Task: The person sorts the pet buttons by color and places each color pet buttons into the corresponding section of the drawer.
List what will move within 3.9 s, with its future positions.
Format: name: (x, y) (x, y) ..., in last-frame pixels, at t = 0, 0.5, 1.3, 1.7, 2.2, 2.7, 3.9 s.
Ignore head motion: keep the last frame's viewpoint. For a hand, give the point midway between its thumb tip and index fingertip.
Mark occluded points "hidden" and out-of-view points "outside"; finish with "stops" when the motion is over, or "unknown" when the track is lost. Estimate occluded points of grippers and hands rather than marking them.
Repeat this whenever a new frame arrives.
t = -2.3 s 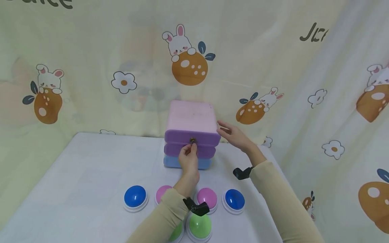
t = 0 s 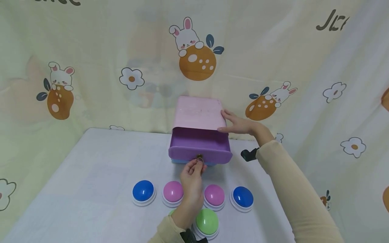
left hand: (207, 159) (208, 161) (206, 163) (192, 170) (159, 177) (163, 187) (163, 191)

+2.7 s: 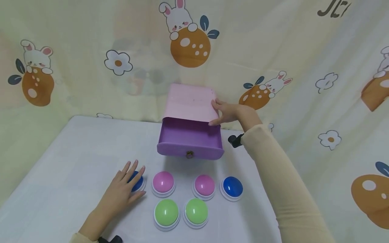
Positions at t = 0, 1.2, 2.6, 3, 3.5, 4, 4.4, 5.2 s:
blue pet button: (134, 182) (134, 180) (132, 179) (132, 177) (130, 171) (128, 165) (128, 158) (132, 146)
left hand: (153, 178) (154, 183) (151, 180) (151, 178) (148, 173) (148, 168) (147, 161) (150, 148)

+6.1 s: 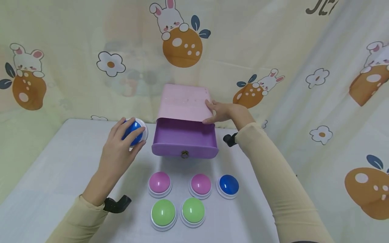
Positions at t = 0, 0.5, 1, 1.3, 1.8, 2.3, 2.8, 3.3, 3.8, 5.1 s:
blue pet button: (134, 133) (144, 128) (154, 125) (160, 126) (173, 127) (186, 131) (191, 132) (191, 133) (185, 135) (174, 134)
left hand: (152, 135) (162, 131) (172, 130) (177, 130) (189, 132) (202, 137) (207, 137) (206, 140) (199, 142) (187, 142)

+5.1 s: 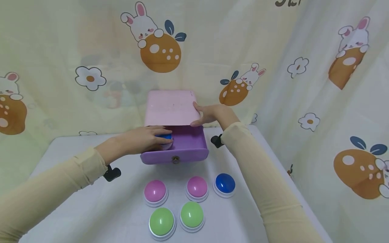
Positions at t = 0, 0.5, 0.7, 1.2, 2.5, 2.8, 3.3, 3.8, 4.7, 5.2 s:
blue pet button: (224, 184) (224, 184) (224, 184) (224, 184) (224, 184) (224, 184) (224, 184) (224, 183) (224, 187) (226, 193)
left hand: (174, 146) (172, 143) (172, 143) (171, 133) (245, 183) (246, 185) (240, 184) (240, 185) (239, 191) (242, 197)

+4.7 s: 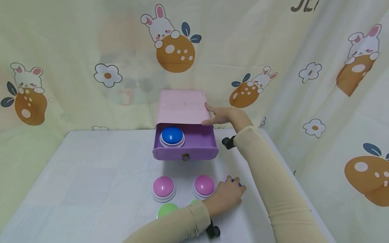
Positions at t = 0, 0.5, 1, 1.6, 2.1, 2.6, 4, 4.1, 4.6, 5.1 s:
blue pet button: (233, 188) (235, 193) (236, 197) (235, 200) (233, 203) (232, 207) (220, 164) (217, 159) (206, 139) (201, 133)
left hand: (247, 193) (250, 199) (251, 203) (251, 208) (249, 211) (248, 217) (237, 168) (234, 163) (221, 143) (217, 136)

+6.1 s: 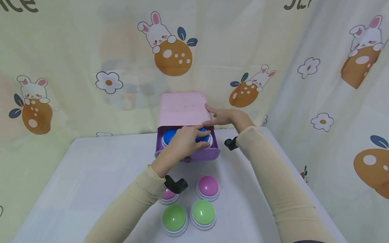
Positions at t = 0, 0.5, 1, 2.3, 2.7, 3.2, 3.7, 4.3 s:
left hand: (216, 137) (218, 143) (216, 145) (205, 137) (172, 129) (169, 142) stops

